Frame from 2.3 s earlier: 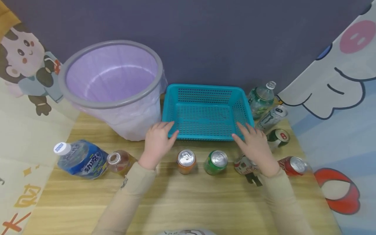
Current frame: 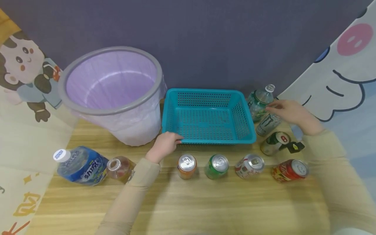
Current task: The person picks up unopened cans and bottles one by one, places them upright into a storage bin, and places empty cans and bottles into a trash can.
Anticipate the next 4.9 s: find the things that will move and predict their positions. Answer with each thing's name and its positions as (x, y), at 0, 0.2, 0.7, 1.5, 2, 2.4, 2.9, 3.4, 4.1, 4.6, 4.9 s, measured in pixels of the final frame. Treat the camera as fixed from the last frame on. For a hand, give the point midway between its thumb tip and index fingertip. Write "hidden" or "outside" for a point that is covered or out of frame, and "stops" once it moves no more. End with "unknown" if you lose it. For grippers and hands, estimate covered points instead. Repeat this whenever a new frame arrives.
slim silver-white can: (270, 121) (270, 121) (270, 121) (270, 121) (269, 122) (269, 122) (271, 123) (274, 121) (279, 114) (278, 111) (272, 108)
right hand: (270, 106) (277, 104) (284, 106) (278, 110) (274, 112) (275, 113) (276, 114) (280, 112) (286, 107) (286, 103) (280, 99)

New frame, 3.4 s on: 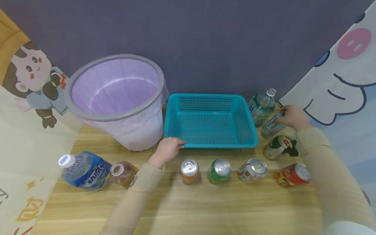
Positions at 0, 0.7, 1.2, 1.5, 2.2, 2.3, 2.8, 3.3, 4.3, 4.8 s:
slim silver-white can: (274, 125) (279, 118) (277, 114) (272, 112) (257, 110) (255, 109) (243, 111) (233, 112) stops
right hand: (281, 116) (287, 111) (286, 107) (281, 102) (263, 100) (262, 100) (248, 104) (238, 104) (233, 106) (233, 103)

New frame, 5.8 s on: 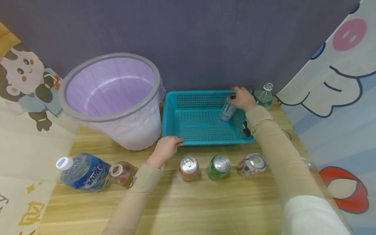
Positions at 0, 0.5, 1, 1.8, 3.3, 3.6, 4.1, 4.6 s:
dark green and white can with gold lid: (285, 136) (285, 136) (285, 136) (285, 136) (285, 136) (285, 136) (285, 136) (279, 146)
right hand: (233, 94) (233, 93) (229, 98) (236, 112) (271, 125) (273, 129) (275, 133) (277, 138)

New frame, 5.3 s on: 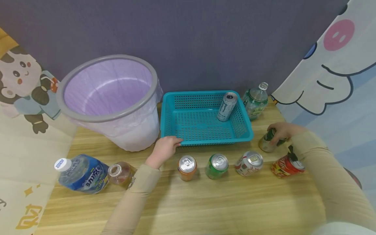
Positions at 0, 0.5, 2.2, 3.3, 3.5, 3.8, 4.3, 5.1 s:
dark green and white can with gold lid: (271, 141) (271, 141) (271, 136) (271, 122) (268, 119) (265, 117) (256, 115) (243, 120)
right hand: (272, 138) (273, 138) (276, 131) (275, 117) (273, 115) (269, 113) (260, 112) (246, 117)

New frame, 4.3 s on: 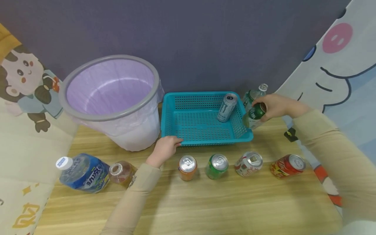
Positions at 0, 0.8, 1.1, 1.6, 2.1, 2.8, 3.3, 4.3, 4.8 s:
dark green and white can with gold lid: (256, 116) (243, 121) (241, 123) (236, 126) (233, 127) (231, 128) stops
right hand: (259, 113) (246, 117) (244, 120) (239, 123) (236, 124) (233, 123) (231, 124) (227, 124) (230, 122)

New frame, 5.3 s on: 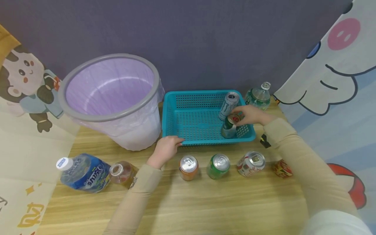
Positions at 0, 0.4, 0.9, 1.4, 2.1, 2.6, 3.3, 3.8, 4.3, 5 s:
right hand: (236, 119) (243, 120) (254, 124) (265, 129) (273, 135) (276, 145) (278, 157) (282, 161) (288, 166) (288, 169)

